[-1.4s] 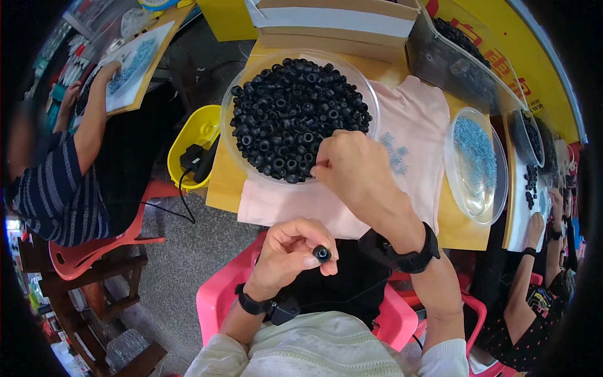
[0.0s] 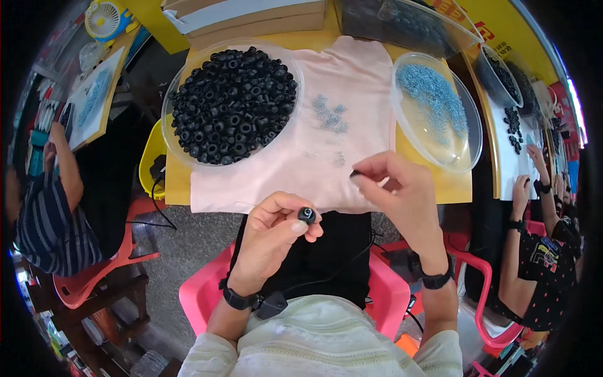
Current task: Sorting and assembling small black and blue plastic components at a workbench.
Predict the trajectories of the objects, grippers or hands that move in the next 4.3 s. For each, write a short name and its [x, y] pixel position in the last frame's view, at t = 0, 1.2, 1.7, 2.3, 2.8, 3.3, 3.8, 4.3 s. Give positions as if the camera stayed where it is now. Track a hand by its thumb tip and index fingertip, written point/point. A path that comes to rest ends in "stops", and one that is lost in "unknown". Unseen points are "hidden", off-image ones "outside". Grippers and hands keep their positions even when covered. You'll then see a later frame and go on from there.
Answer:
black plastic socket with blue insert: [306, 216] [329, 216] [335, 213] [332, 214] [340, 212] [340, 221] [337, 215] [334, 208]
small black plastic cap: [355, 175] [335, 212] [340, 210] [337, 209] [345, 209] hidden hidden hidden
left hand: [298, 223]/[304, 206] [321, 223]/[326, 210] [326, 219]/[330, 211] [328, 222]/[327, 206] [331, 216]/[335, 209] [329, 221]/[334, 214] [324, 209]/[323, 208] [325, 205]/[333, 203]
right hand: [362, 181]/[360, 169] [341, 217]/[341, 203] [344, 224]/[347, 203] [348, 214]/[353, 206] [349, 223]/[354, 204] [345, 227]/[351, 216] [333, 233]/[338, 208] [336, 221]/[347, 200]

